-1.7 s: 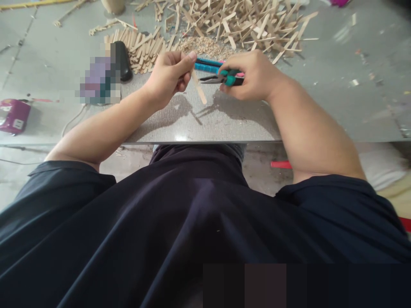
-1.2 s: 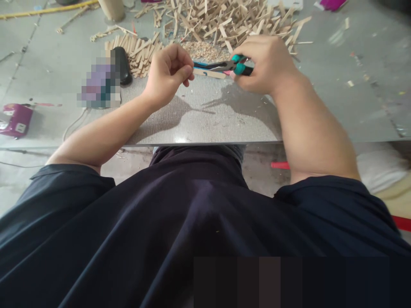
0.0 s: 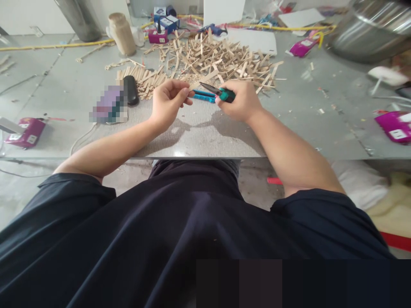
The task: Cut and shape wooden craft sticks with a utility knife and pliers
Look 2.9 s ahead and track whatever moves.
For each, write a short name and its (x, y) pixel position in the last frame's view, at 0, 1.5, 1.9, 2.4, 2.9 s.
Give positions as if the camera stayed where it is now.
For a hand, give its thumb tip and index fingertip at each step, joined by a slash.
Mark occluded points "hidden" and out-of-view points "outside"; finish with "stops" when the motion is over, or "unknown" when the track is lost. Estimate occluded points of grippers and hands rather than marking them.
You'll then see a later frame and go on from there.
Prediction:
left hand: (188, 88)/(185, 89) (192, 102)/(191, 98) (194, 102)/(191, 99) (192, 102)/(193, 100) (196, 99)/(192, 102)

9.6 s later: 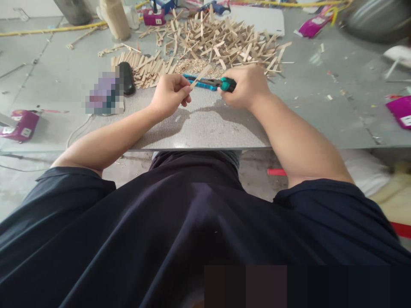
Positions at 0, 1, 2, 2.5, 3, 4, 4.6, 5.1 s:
teal-handled needle-nose pliers: (223, 84) (223, 85) (224, 84) (224, 84) (223, 84) (222, 88) (217, 93) (217, 95)
notched wooden craft stick: (200, 77) (201, 78) (202, 78) (201, 79) (195, 66) hidden (168, 67) (174, 74)
left hand: (194, 88)/(189, 92) (189, 91)/(190, 93) (191, 90)/(191, 94) (190, 91)/(190, 94) (186, 82)/(185, 85) unknown
right hand: (212, 96)/(214, 90) (216, 95)/(213, 90) (216, 93)/(211, 84) (216, 94)/(212, 87) (212, 92)/(211, 89) (214, 98)/(219, 92) (210, 105)/(209, 92) (212, 106)/(209, 97)

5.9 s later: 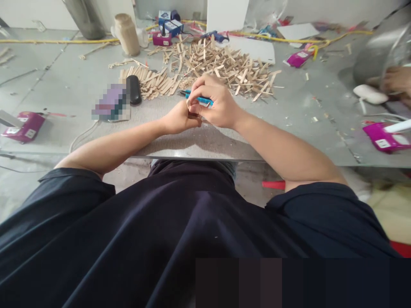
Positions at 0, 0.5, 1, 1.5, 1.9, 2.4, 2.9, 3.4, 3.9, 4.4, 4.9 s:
notched wooden craft stick: (190, 102) (211, 83) (198, 98) (196, 99) (195, 101) (199, 97) (202, 88) (203, 91) stops
wooden craft stick: (193, 114) (202, 113) (183, 94) (186, 93) (185, 94) (189, 93) (195, 99) (194, 100) (196, 101) stops
left hand: (195, 127)/(193, 121) (201, 127)/(197, 115) (188, 98)/(185, 93) (188, 99)/(184, 93) (188, 100)/(183, 97) (188, 95)/(184, 90) (194, 97)/(190, 100) (196, 98)/(191, 104) (197, 98)/(193, 105) stops
right hand: (185, 108)/(187, 107) (200, 91)/(204, 92) (191, 99)/(201, 106) (191, 101)/(199, 106) (189, 100)/(196, 108) (190, 93)/(198, 102) (197, 95)/(197, 99) (200, 102)/(195, 101) stops

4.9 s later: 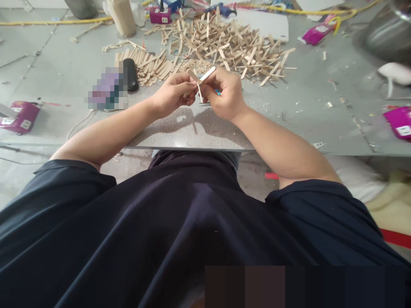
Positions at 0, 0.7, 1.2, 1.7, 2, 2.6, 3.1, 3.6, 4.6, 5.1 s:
notched wooden craft stick: (207, 75) (206, 71) (206, 72) (203, 69) (197, 68) (199, 79) (198, 86) (198, 89) (245, 67) (249, 60)
wooden craft stick: (199, 88) (198, 87) (200, 86) (197, 83) (192, 74) (195, 79) (203, 75) (205, 79) (250, 66) (247, 64)
left hand: (198, 83)/(193, 92) (200, 88)/(197, 90) (205, 86)/(198, 91) (202, 77)/(198, 92) (195, 72)/(196, 86) (198, 77)/(196, 93) (192, 80)/(188, 83) (193, 81)/(192, 80) (188, 80)/(187, 80) (169, 34)/(174, 48)
right hand: (200, 87)/(198, 89) (200, 85)/(201, 87) (202, 86)/(200, 88) (196, 83)/(203, 77) (191, 90)/(201, 61) (194, 86)/(192, 81) (195, 87)/(197, 84) (197, 89)/(199, 87) (245, 70)/(246, 69) (245, 71)/(245, 72)

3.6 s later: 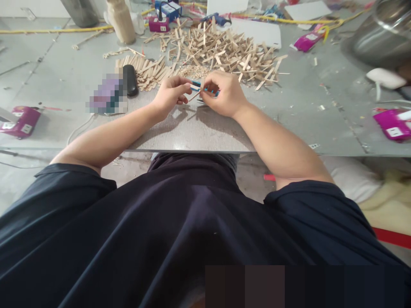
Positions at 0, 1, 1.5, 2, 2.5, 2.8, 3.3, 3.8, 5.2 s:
teal-handled needle-nose pliers: (203, 103) (203, 103) (203, 103) (203, 103) (220, 101) (222, 97) (221, 95) stops
notched wooden craft stick: (196, 94) (241, 73) (245, 67) (247, 62) (249, 56) (249, 56) (249, 56) hidden hidden
wooden craft stick: (203, 85) (245, 72) (243, 70) hidden hidden hidden hidden hidden hidden
left hand: (191, 86)/(190, 86) (186, 85)/(186, 86) (168, 43)/(173, 55) (179, 89)/(179, 88) (180, 92)/(185, 88) (184, 83)/(189, 79) (168, 77)/(159, 80) (171, 70)/(166, 75) (184, 85)/(185, 78)
right hand: (195, 94)/(197, 92) (241, 76)/(242, 74) (241, 77)/(241, 77) (220, 85)/(222, 82) (210, 109)/(209, 105) (214, 104)/(212, 101) (214, 101)/(211, 100) (208, 94)/(206, 87) (216, 86)/(216, 94)

